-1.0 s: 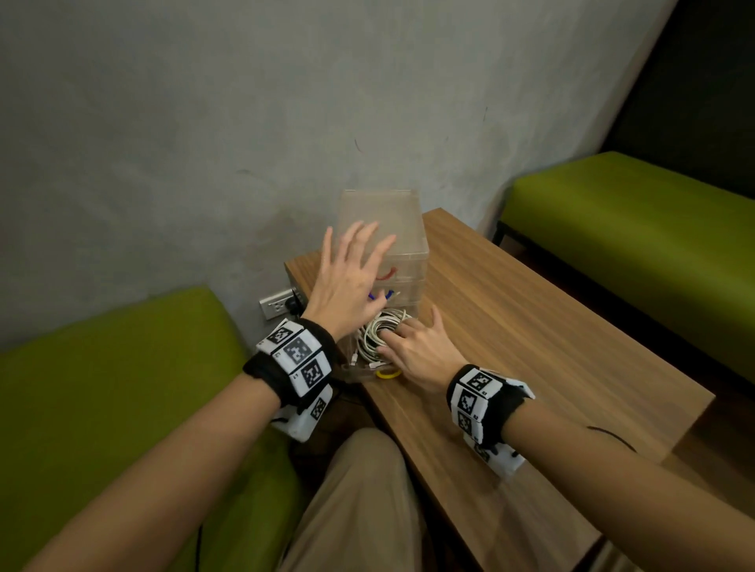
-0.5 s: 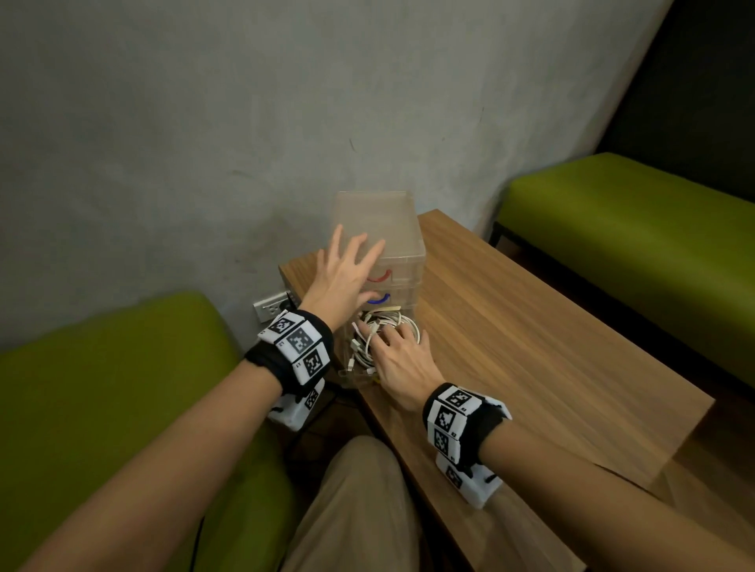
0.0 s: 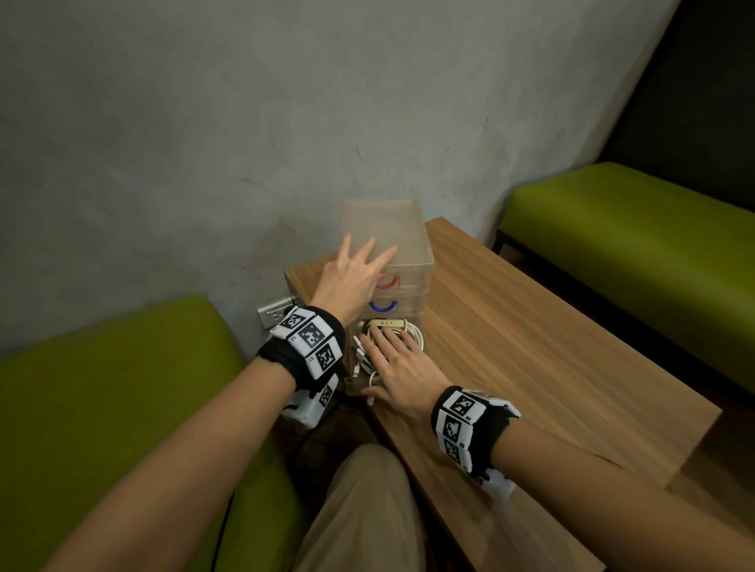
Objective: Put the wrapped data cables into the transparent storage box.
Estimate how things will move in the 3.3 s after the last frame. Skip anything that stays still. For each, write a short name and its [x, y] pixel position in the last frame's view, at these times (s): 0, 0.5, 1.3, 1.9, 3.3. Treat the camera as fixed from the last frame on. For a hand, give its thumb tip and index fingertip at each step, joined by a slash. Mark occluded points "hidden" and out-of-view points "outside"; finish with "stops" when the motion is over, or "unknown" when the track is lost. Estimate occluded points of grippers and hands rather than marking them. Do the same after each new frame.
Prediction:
transparent drawer with yellow handle: [367, 370] [367, 370] [367, 370] [381, 357] [392, 342]
left hand: [382, 271]/[392, 240] [387, 277]/[399, 246] [392, 281]/[405, 249] [395, 280]/[404, 248] [384, 358]/[349, 302]
right hand: [359, 387]/[362, 329] [368, 346]/[358, 325] [389, 353]/[394, 352] [399, 375]/[404, 361] [396, 346]/[431, 301]

